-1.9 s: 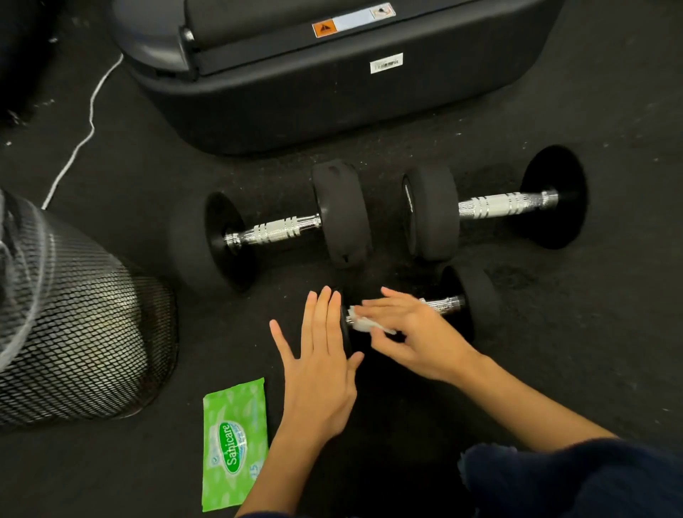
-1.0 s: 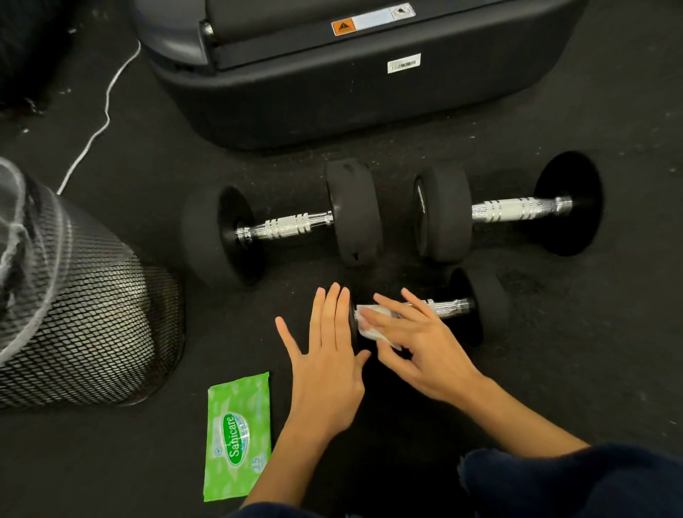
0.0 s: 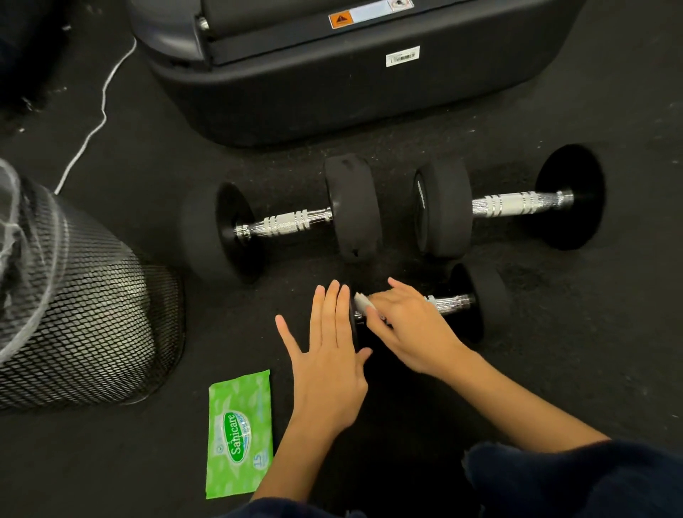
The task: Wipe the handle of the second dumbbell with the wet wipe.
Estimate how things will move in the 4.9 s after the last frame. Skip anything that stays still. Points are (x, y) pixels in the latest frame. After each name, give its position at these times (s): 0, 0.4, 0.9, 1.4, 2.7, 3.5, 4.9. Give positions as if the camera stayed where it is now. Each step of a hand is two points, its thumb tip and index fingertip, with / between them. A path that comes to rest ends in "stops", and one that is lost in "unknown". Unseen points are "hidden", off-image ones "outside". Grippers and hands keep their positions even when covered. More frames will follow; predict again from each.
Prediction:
white wet wipe: (364, 304) (364, 313) (384, 310) (381, 318) (439, 346) (408, 292) (408, 295)
left hand: (363, 352)/(341, 292) (363, 354)/(340, 293) (359, 340)/(340, 286) (358, 340)/(340, 280) (447, 341)/(438, 300) (424, 336)/(445, 292) (436, 331)/(446, 309)
right hand: (368, 305)/(363, 309) (370, 322)/(358, 303) (392, 329)/(376, 299) (391, 336)/(373, 304) (454, 338)/(437, 337) (487, 294)/(495, 259) (486, 295)/(496, 257)

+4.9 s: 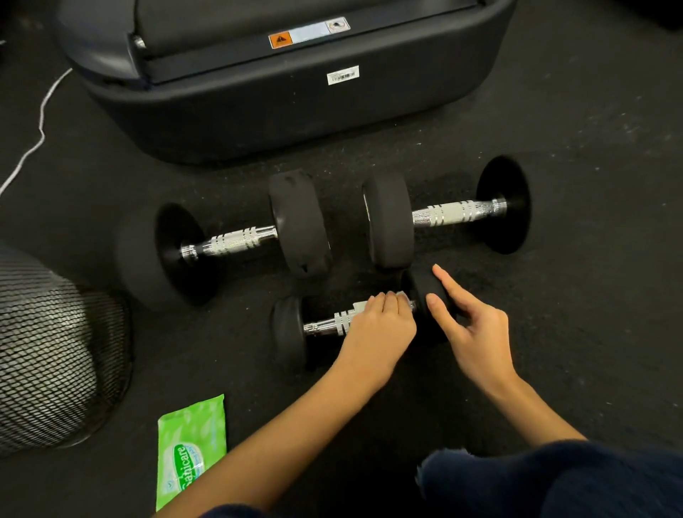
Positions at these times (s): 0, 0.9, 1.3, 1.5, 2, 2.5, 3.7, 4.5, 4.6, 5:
white wet wipe: (361, 307) (394, 313) (389, 319) (392, 316) (404, 306) (400, 310) (395, 293) (400, 308) (397, 301) (404, 320)
left hand: (389, 341)/(397, 317) (407, 326)/(407, 310) (386, 316)/(379, 301) (388, 319)/(384, 297) (404, 299)/(402, 293) (407, 310)/(405, 284) (405, 287)/(396, 299) (408, 308)/(402, 294) (405, 291)/(402, 289) (393, 323)/(402, 301)

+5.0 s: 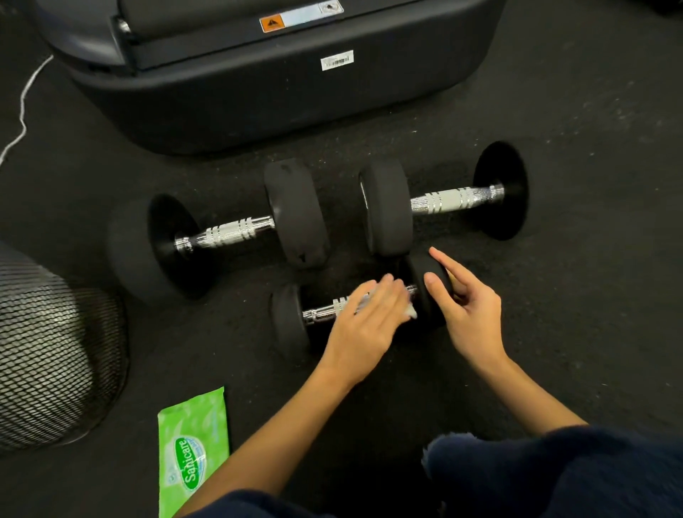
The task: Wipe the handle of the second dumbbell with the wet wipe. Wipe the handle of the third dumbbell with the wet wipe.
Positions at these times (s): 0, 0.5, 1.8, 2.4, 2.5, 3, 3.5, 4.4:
white wet wipe: (403, 309) (400, 303) (450, 224) (424, 199) (422, 195) (429, 200) (425, 204) (411, 204)
left hand: (393, 311)/(401, 289) (385, 304)/(394, 284) (432, 213)/(430, 169) (418, 221)/(388, 150) stops
right hand: (430, 279)/(436, 247) (429, 280)/(435, 248) (471, 210)/(450, 212) (424, 222)/(414, 203) (420, 213)/(412, 197) (427, 222)/(418, 207) (414, 208)/(420, 196) (410, 191)/(404, 185)

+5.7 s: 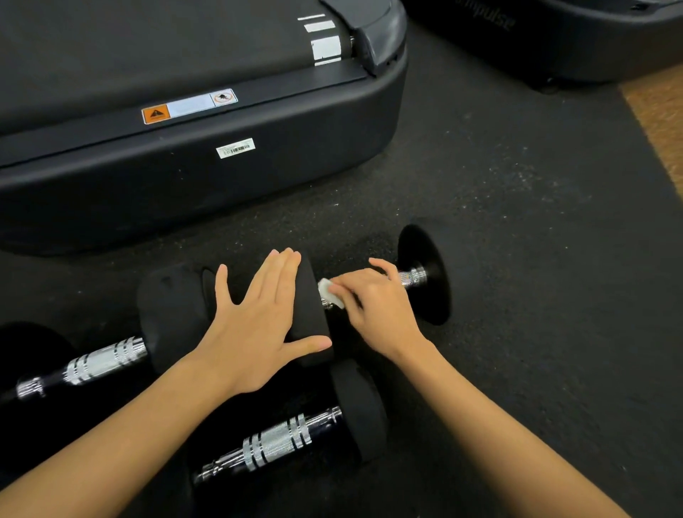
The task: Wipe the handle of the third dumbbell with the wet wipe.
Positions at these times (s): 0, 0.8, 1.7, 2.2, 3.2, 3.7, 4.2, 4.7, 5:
white wet wipe: (330, 293) (341, 305) (331, 303) (335, 300) (339, 301) (334, 303) (337, 304) (341, 299) (332, 293)
right hand: (338, 282)/(330, 288) (339, 304)/(333, 291) (335, 305)/(323, 294) (339, 298)/(330, 286) (348, 290)/(336, 285) (343, 305)/(330, 297) (330, 299)/(323, 282) (342, 309)/(331, 285) (326, 286)/(322, 282)

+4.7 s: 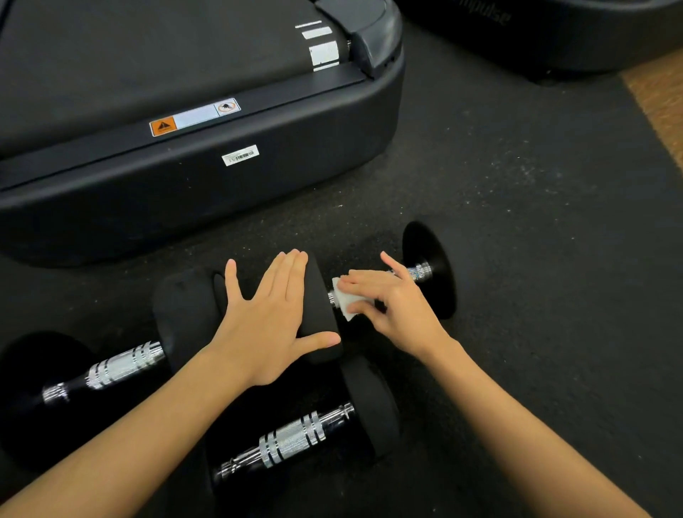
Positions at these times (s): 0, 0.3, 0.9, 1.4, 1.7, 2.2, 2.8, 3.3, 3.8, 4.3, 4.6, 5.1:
white wet wipe: (349, 298) (340, 292) (339, 292) (342, 306) (340, 307) (337, 297) (336, 294) (342, 306) (343, 303) (336, 302) (334, 300) (352, 295)
right hand: (350, 307)/(338, 284) (333, 286)/(330, 282) (342, 285)/(339, 290) (351, 306)/(337, 286) (353, 310)/(337, 291) (337, 289)/(326, 283) (332, 281)/(327, 284) (352, 314)/(333, 306) (328, 281)/(337, 287) (357, 311)/(331, 292) (349, 305)/(330, 290) (368, 300)/(354, 287)

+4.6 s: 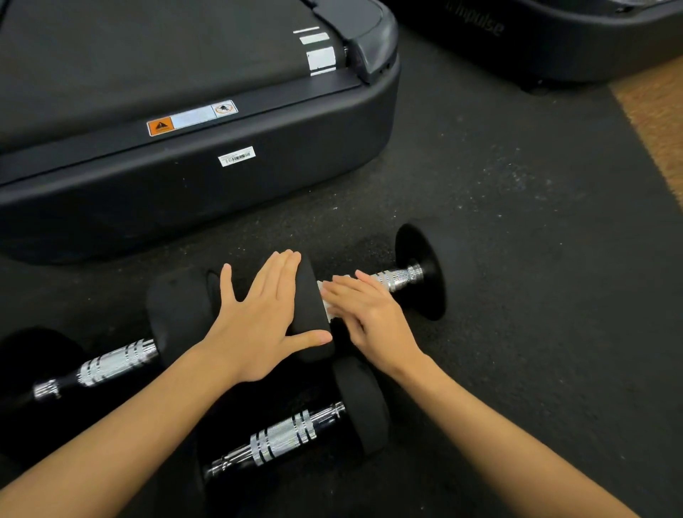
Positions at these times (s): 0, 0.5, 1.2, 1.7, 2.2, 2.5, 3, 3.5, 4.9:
white wet wipe: (327, 300) (344, 296) (344, 299) (352, 314) (397, 304) (415, 304) (405, 256) (414, 276) (414, 264)
left hand: (329, 331)/(294, 249) (331, 331)/(293, 249) (331, 330)/(294, 248) (339, 330)/(296, 247) (401, 296)/(411, 282) (403, 294)/(406, 289) (381, 284)/(393, 261) (384, 304)/(404, 262) (400, 292)/(412, 248)
right hand: (341, 305)/(323, 290) (361, 300)/(347, 288) (363, 310)/(343, 300) (355, 310)/(347, 301) (415, 289)/(404, 279) (419, 301)/(428, 279) (458, 263)/(470, 241) (435, 267)/(466, 231) (433, 271)/(466, 232)

